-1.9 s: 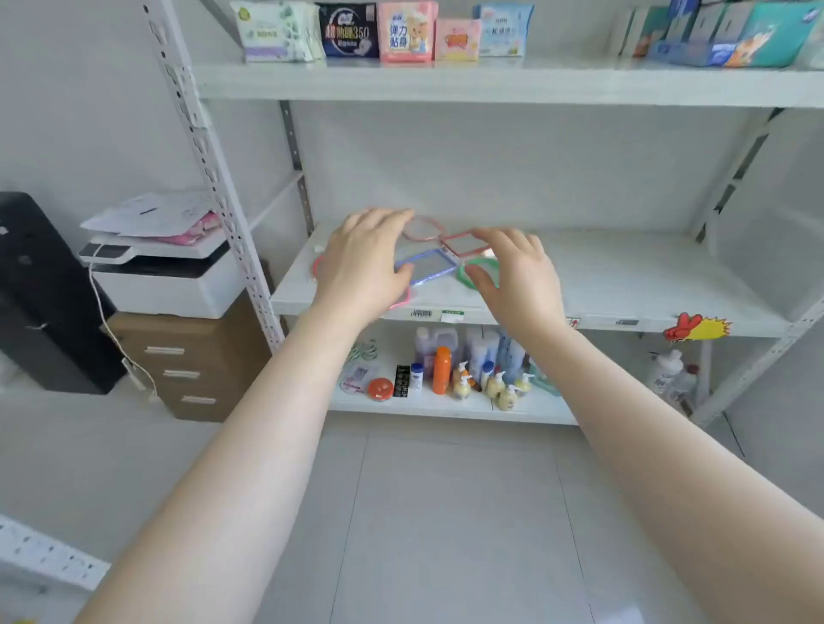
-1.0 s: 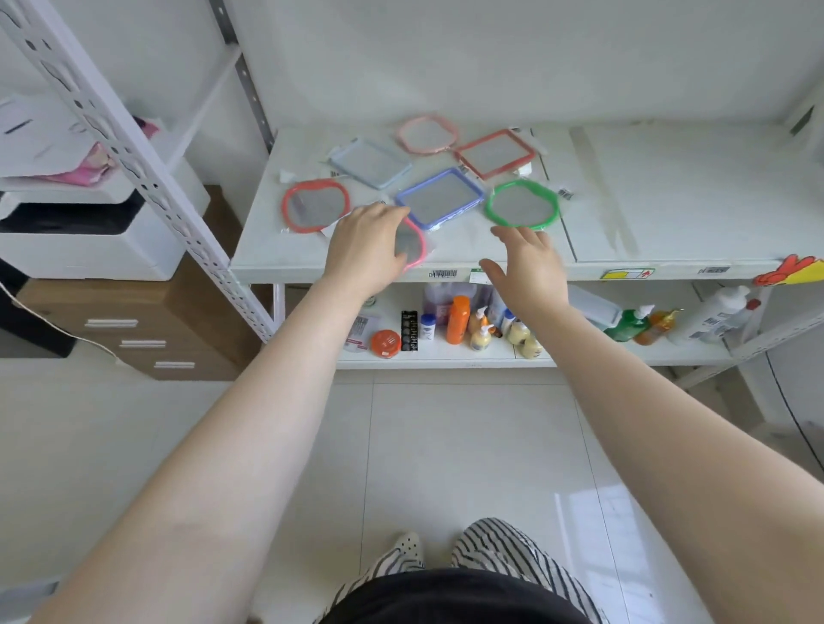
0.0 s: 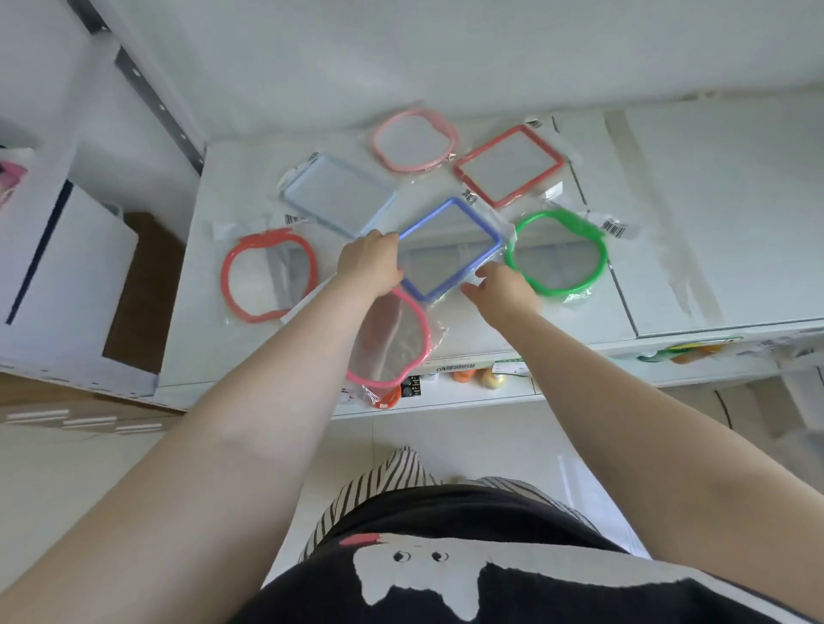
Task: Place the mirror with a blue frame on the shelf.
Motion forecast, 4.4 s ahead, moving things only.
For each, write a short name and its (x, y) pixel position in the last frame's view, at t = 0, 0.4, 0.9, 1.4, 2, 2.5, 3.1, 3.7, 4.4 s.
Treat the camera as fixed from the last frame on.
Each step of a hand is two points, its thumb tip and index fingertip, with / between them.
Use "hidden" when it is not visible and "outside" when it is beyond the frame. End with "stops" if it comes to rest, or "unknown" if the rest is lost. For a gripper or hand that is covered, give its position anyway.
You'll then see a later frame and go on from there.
blue-framed rectangular mirror: (445, 248) (441, 236) (510, 201) (800, 318) outside outside outside outside outside
left hand: (393, 269)/(391, 247) (400, 245)/(388, 247) (472, 226)/(470, 225) (760, 357)/(763, 360) outside outside outside outside outside
right hand: (466, 283)/(480, 276) (445, 268)/(455, 267) (544, 234)/(552, 230) outside outside outside outside outside outside

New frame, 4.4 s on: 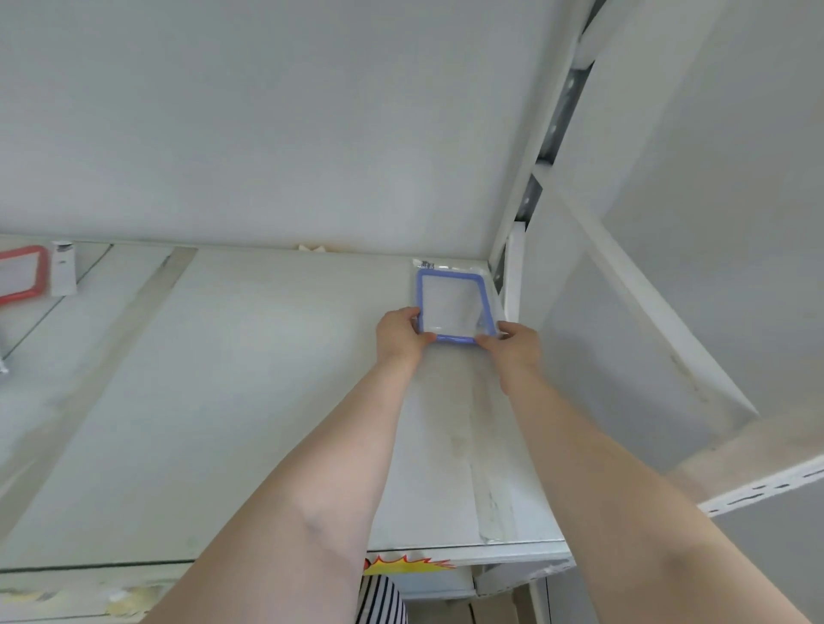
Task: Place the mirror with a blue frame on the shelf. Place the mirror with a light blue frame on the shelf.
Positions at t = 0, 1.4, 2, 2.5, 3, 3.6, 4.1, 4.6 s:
left hand: (433, 337)/(417, 314) (77, 543)/(102, 457) outside outside outside outside outside outside
right hand: (472, 337)/(498, 328) (190, 503)/(195, 443) outside outside outside outside outside outside

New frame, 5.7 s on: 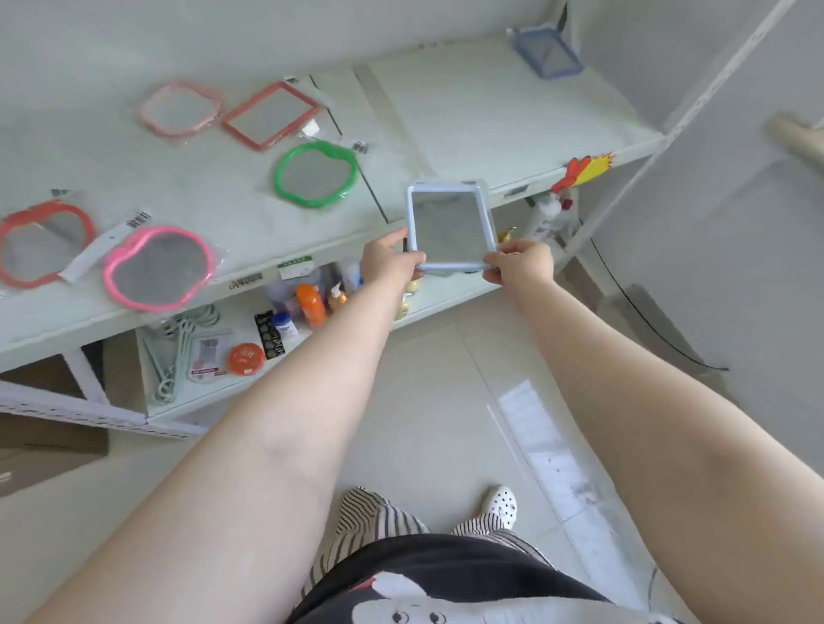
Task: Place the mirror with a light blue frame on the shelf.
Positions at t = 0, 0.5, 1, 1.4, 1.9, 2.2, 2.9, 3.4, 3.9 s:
light blue-framed rectangular mirror: (451, 228) (617, 235) (644, 161) (619, 106) (573, 73) (541, 80) (502, 75) (495, 71) (500, 66)
left hand: (420, 262)/(405, 231) (597, 264)/(579, 235) (620, 186)/(607, 158) (603, 128)/(584, 107) (574, 94)/(549, 83) (541, 95)/(520, 90) (519, 80)/(499, 68) (519, 76)/(498, 61) (524, 70)/(504, 55)
right hand: (488, 260)/(495, 253) (656, 269)/(657, 264) (677, 192)/(685, 190) (657, 128)/(663, 123) (614, 79)/(626, 68) (577, 80)/(588, 71) (557, 64)/(551, 63) (550, 68)/(550, 65) (549, 67)/(550, 67)

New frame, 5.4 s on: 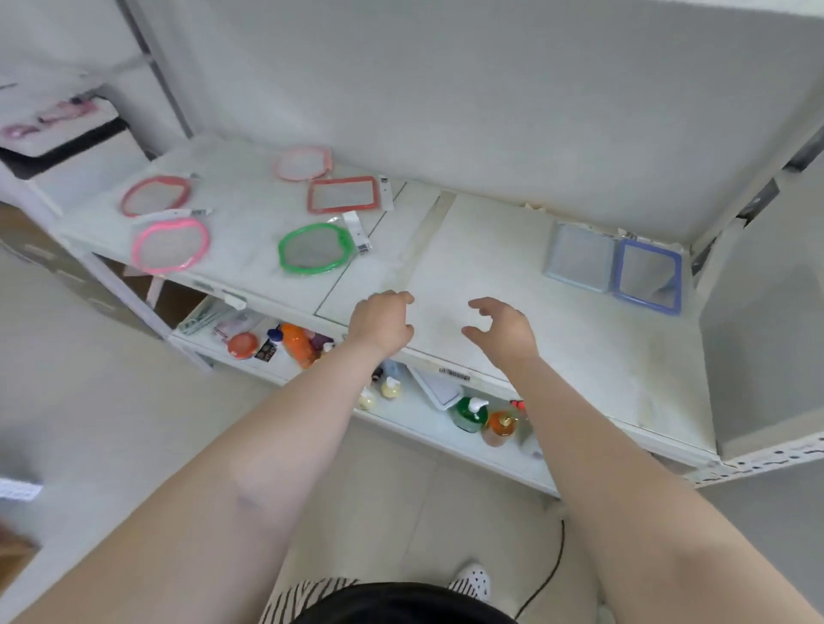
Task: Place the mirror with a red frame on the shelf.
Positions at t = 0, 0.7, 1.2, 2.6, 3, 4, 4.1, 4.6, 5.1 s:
red-framed rectangular mirror: (344, 194) (344, 194) (344, 194) (350, 188) (355, 183) (307, 206) (297, 227) (296, 353) (374, 555)
left hand: (406, 321)/(410, 292) (225, 339)/(236, 323) (213, 250)/(225, 230) (308, 188)/(312, 183) (323, 188)/(329, 195) (254, 207)/(244, 206) (243, 226)/(234, 225) (232, 344)/(220, 342) (289, 557)/(313, 530)
right hand: (468, 324)/(472, 300) (283, 348)/(289, 326) (266, 254)/(277, 237) (332, 196)/(346, 203) (334, 191)/(338, 198) (291, 235)/(285, 230) (277, 253)/(277, 252) (249, 403)/(262, 400) outside

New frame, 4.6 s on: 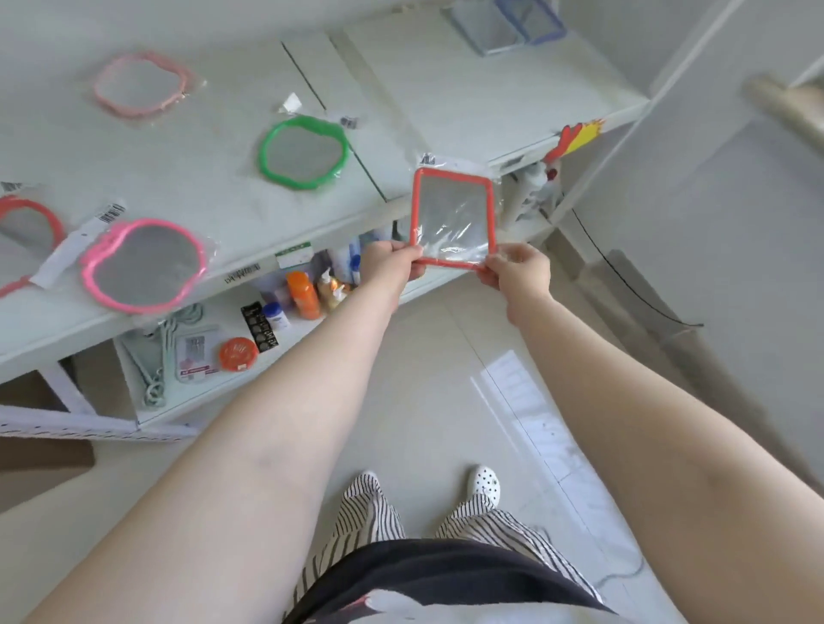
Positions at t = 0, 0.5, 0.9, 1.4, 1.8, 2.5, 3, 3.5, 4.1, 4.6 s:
red-framed rectangular mirror: (453, 219) (618, 278) (646, 231) (648, 126) (597, 63) (473, 54) (443, 41) (441, 40) stops
left hand: (418, 249)/(416, 250) (589, 312)/(575, 297) (621, 259)/(604, 242) (625, 151)/(609, 131) (584, 90)/(564, 74) (467, 82)/(454, 76) (437, 57)/(423, 62) (458, 56)/(422, 38) (457, 50)/(420, 27) (506, 48)/(487, 27)
right hand: (489, 262)/(492, 253) (656, 312)/(655, 304) (682, 265)/(679, 256) (682, 158)/(681, 153) (630, 88)/(626, 83) (509, 62)/(501, 56) (483, 47)/(474, 51) (490, 41)/(488, 44) (489, 36)/(487, 33) (527, 41)/(516, 31)

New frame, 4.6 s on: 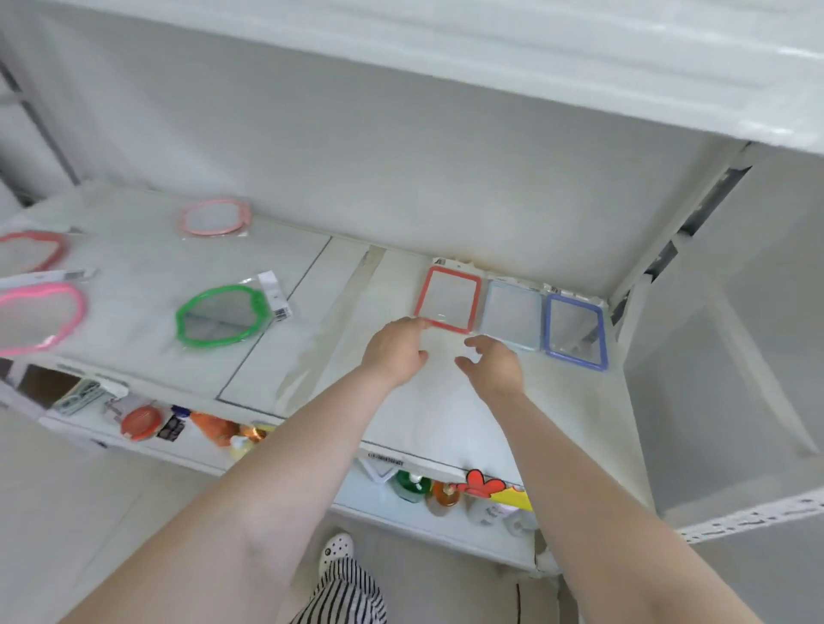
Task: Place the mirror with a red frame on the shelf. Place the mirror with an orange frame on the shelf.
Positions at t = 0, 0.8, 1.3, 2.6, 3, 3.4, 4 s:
left hand: (421, 350)/(424, 320) (70, 500)/(91, 475) outside outside outside outside outside
right hand: (461, 356)/(467, 340) (173, 494)/(181, 463) outside outside outside/(15, 247) (20, 247)/(42, 238) (13, 251)/(49, 250)

